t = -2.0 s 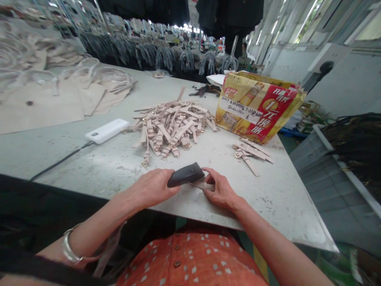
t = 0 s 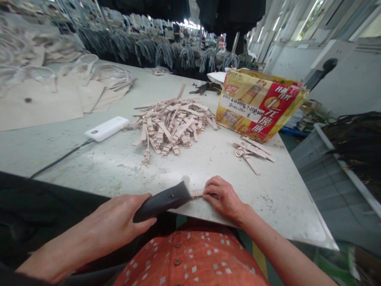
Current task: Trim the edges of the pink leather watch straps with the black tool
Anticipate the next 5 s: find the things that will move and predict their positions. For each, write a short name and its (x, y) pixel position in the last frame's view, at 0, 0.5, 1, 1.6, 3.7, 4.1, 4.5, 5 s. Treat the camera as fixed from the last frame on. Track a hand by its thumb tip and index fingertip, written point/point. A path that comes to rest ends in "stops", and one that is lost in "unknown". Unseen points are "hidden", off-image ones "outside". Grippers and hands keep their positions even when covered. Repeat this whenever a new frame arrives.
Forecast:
black electric trimmer: hidden (173, 202) (174, 198) (175, 193) hidden (148, 199) (156, 200) (163, 193)
pink leather buckle strap: (201, 193) (203, 192) (212, 191) (207, 191) (249, 162) stops
pink leather buckle strap: hidden hidden hidden hidden hidden (179, 143) (191, 189) (192, 189)
right hand: (203, 196)/(202, 200) (204, 195)/(203, 198) (211, 196)/(201, 178) (210, 197)/(200, 180) (189, 140)/(179, 136) (182, 146)/(178, 146) (189, 191)/(188, 192) (193, 193)/(190, 197)

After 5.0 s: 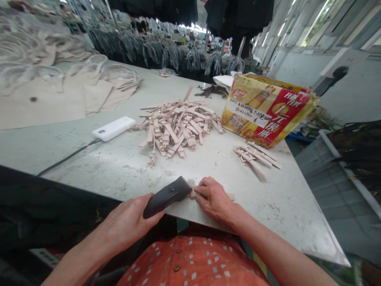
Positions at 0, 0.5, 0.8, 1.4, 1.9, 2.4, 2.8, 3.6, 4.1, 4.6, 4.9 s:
black electric trimmer: (168, 196) (169, 195) (168, 196) (168, 197) (178, 189) (174, 190) (169, 192) (177, 204) (187, 195) (186, 195) (174, 186)
pink leather buckle strap: (196, 193) (198, 194) (197, 192) (198, 193) (200, 193) (199, 194) (202, 194) (206, 197) (213, 197) (212, 195) (206, 194)
left hand: (161, 211)/(157, 211) (163, 210)/(159, 211) (161, 212)/(157, 212) (158, 213)/(155, 212) (167, 204)/(165, 203) (163, 205)/(161, 204) (158, 206)/(156, 206) (162, 216)/(161, 217) (170, 209)/(170, 208) (173, 206)/(171, 204) (164, 199)/(160, 198)
right hand: (198, 197)/(194, 201) (199, 198)/(196, 197) (196, 195)/(196, 200) (199, 188)/(197, 192) (201, 185)/(199, 188) (203, 195)/(196, 190) (207, 200)/(200, 196) (205, 203)/(199, 195) (208, 202)/(201, 176) (208, 201)/(201, 178) (209, 202)/(202, 181)

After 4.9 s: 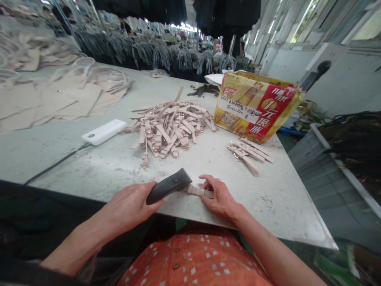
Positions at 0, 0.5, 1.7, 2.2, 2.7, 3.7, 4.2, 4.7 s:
black electric trimmer: (169, 186) (176, 182) (173, 202) (162, 207) (177, 198) (175, 196) (176, 194) (153, 200)
pink leather buckle strap: (202, 192) (201, 191) (202, 199) (199, 199) (205, 198) (206, 193) (203, 192) (242, 142)
left hand: (159, 199)/(155, 199) (165, 195)/(162, 194) (162, 218)/(160, 218) (151, 222)/(150, 222) (165, 213)/(164, 210) (163, 212)/(162, 210) (165, 210)/(163, 210) (146, 217)/(145, 216)
right hand: (205, 199)/(197, 180) (202, 200)/(195, 185) (202, 202)/(201, 205) (204, 202)/(204, 202) (205, 202)/(204, 199) (209, 199)/(207, 197) (200, 198)/(201, 199) (234, 143)/(231, 140)

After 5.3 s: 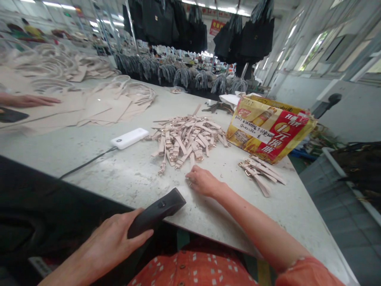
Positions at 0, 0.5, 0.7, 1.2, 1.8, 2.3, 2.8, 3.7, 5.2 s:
black electric trimmer: (157, 212) (163, 215) (168, 214) (181, 211) (180, 210) (182, 214) (182, 211) (182, 210) (187, 210)
pink leather buckle strap: (190, 180) (201, 206) (204, 206) (208, 206) (206, 207) (208, 209) (213, 208) stops
left hand: (152, 229)/(148, 227) (156, 232)/(154, 228) (158, 231)/(157, 229) (167, 223)/(166, 220) (167, 223)/(166, 223) (168, 228)/(168, 227) (169, 225)/(167, 227) (171, 222)/(170, 218) (175, 223)/(172, 224)
right hand: (191, 185)/(186, 184) (197, 211)/(194, 205) (201, 213)/(193, 204) (204, 213)/(196, 203) (203, 213)/(198, 207) (209, 214)/(201, 217) (210, 213)/(208, 210) (215, 217)/(207, 212) (216, 217)/(211, 216)

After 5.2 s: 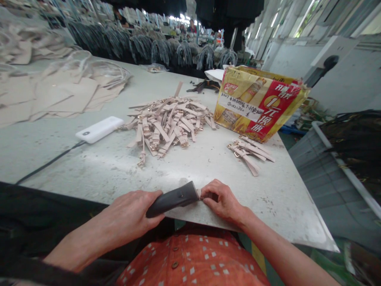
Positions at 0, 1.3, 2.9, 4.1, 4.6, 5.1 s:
black electric trimmer: (173, 199) (179, 205) (177, 193) (158, 199) (163, 202) (161, 212)
pink leather buckle strap: (202, 196) (205, 194) (209, 194) (192, 196) (194, 201) (197, 202)
left hand: (160, 214)/(158, 215) (161, 219)/(161, 221) (165, 206)/(163, 208) (149, 218)/(146, 217) (154, 220)/(152, 219) (149, 228)/(150, 227)
right hand: (205, 202)/(200, 201) (204, 197)/(195, 193) (205, 200)/(197, 181) (197, 198)/(186, 195) (198, 203)/(186, 195) (201, 207)/(197, 202)

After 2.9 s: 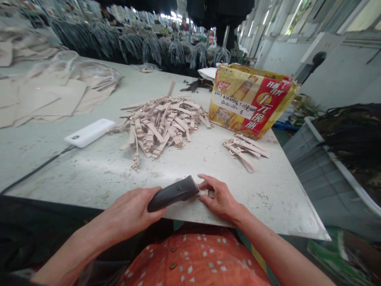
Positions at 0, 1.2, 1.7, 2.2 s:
black electric trimmer: (173, 194) (153, 201) (160, 204) (157, 214)
pink leather buckle strap: (205, 193) (189, 195) (191, 200) (194, 201)
left hand: (161, 208)/(160, 209) (145, 220)/(142, 220) (150, 222)/(149, 221) (146, 231)/(147, 230)
right hand: (202, 199)/(193, 181) (194, 197)/(183, 195) (195, 202)/(182, 195) (198, 206)/(194, 202)

